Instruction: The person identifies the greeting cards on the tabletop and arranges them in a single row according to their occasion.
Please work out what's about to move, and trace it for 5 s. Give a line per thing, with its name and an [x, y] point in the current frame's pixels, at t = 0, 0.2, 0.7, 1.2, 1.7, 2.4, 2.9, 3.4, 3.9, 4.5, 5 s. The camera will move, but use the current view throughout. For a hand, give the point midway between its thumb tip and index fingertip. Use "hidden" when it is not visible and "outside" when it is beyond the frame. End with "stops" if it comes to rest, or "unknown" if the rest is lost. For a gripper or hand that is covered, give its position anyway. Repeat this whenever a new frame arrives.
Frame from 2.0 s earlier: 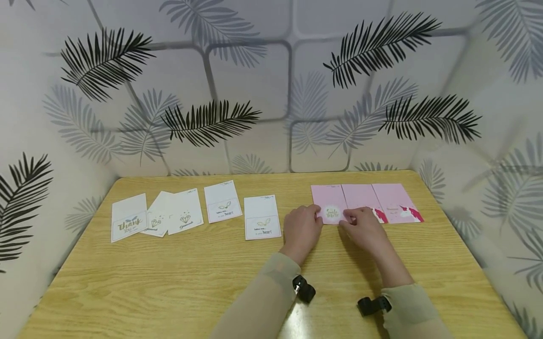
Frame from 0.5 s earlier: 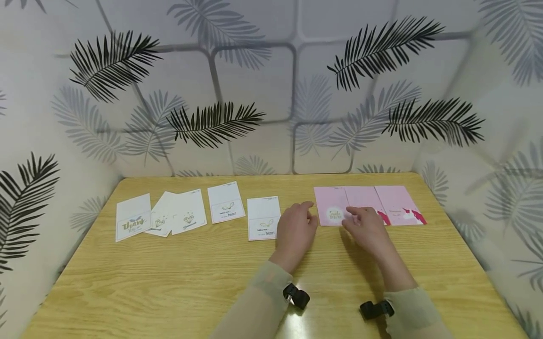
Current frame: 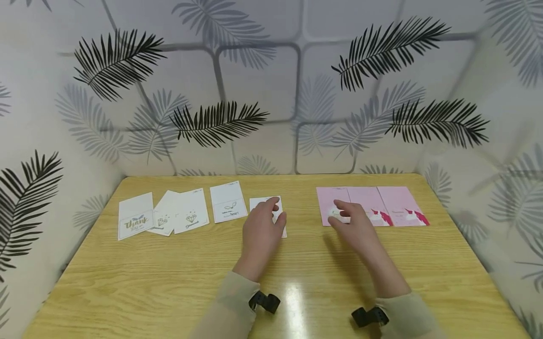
white greeting card with 'heart' lettering: [268, 217] [268, 217] [268, 217] [268, 217] [268, 217] [268, 218] [270, 218] [271, 216] [280, 204] [292, 196] [302, 197]
left hand: [282, 204] [271, 205] [252, 213] [253, 220] [254, 222] [255, 223] [255, 223] [257, 222] [261, 215] [276, 205] [287, 205]
right hand: [328, 207] [320, 207] [300, 210] [290, 212] [285, 215] [285, 217] [284, 217] [283, 217] [293, 208] [307, 199] [317, 202]

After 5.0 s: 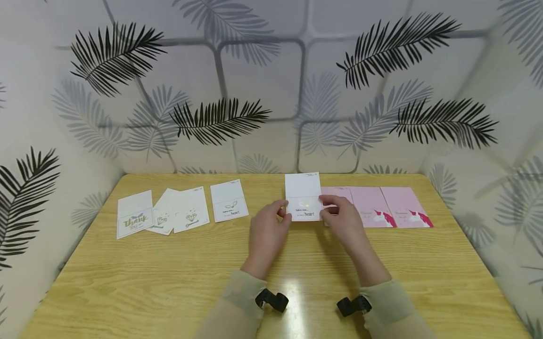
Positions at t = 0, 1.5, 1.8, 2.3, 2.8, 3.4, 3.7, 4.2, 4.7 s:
left hand: [288, 206] [292, 213] [292, 213] [292, 214] [292, 215] [292, 213] [286, 208] [253, 204] [223, 205]
right hand: [319, 202] [315, 216] [315, 216] unknown

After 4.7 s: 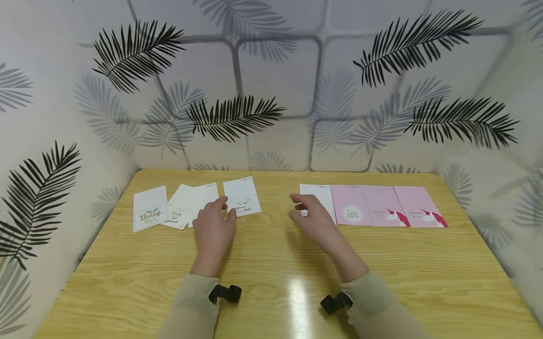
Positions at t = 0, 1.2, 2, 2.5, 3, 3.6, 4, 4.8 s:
white greeting card with 'heart' lettering: [242, 197] [242, 197] [241, 197] [242, 196] [244, 199] [248, 195] [261, 193] [283, 198]
left hand: [236, 202] [235, 206] [236, 206] [236, 206] [239, 207] [240, 201] [249, 199] [273, 202]
right hand: [290, 201] [261, 199] [257, 198] [257, 198] [258, 201] [262, 201] [275, 199] [297, 207]

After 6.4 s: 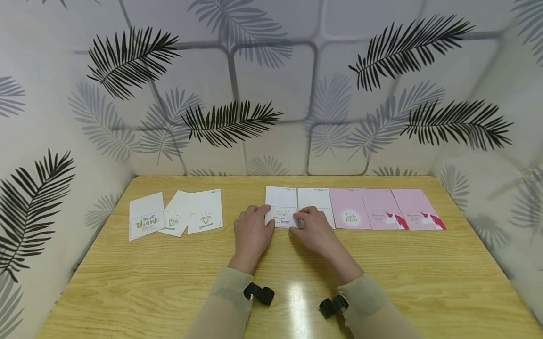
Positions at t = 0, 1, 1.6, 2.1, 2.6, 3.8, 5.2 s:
left hand: [273, 210] [274, 212] [273, 212] [273, 212] [273, 211] [212, 208] [196, 220]
right hand: [292, 219] [292, 220] [293, 218] [293, 218] [292, 216] [256, 208] [223, 213]

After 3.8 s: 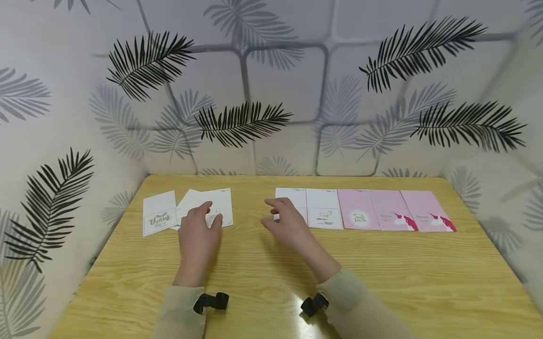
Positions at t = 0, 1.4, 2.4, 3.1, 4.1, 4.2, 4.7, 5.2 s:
cream greeting card with gold diamond design: [216, 208] [216, 208] [215, 207] [214, 206] [226, 196] [231, 196] [249, 193] [256, 198]
left hand: [223, 207] [207, 218] [208, 218] [208, 218] [216, 206] [220, 205] [237, 202] [244, 206]
right hand: [266, 207] [233, 212] [231, 213] [228, 211] [243, 207] [247, 207] [265, 205] [270, 209]

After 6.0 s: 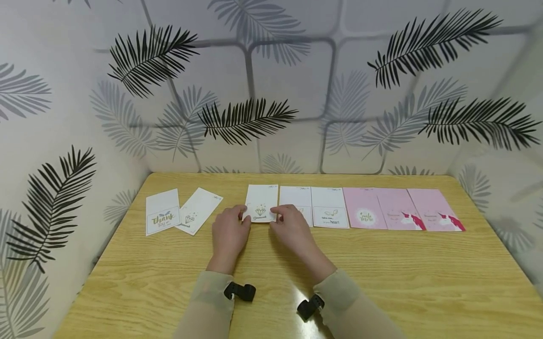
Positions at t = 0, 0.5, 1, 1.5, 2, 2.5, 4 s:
left hand: [251, 210] [251, 210] [252, 210] [252, 211] [252, 211] [252, 210] [187, 205]
right hand: [273, 213] [273, 216] [274, 218] [273, 218] [273, 218] [273, 215] [229, 215]

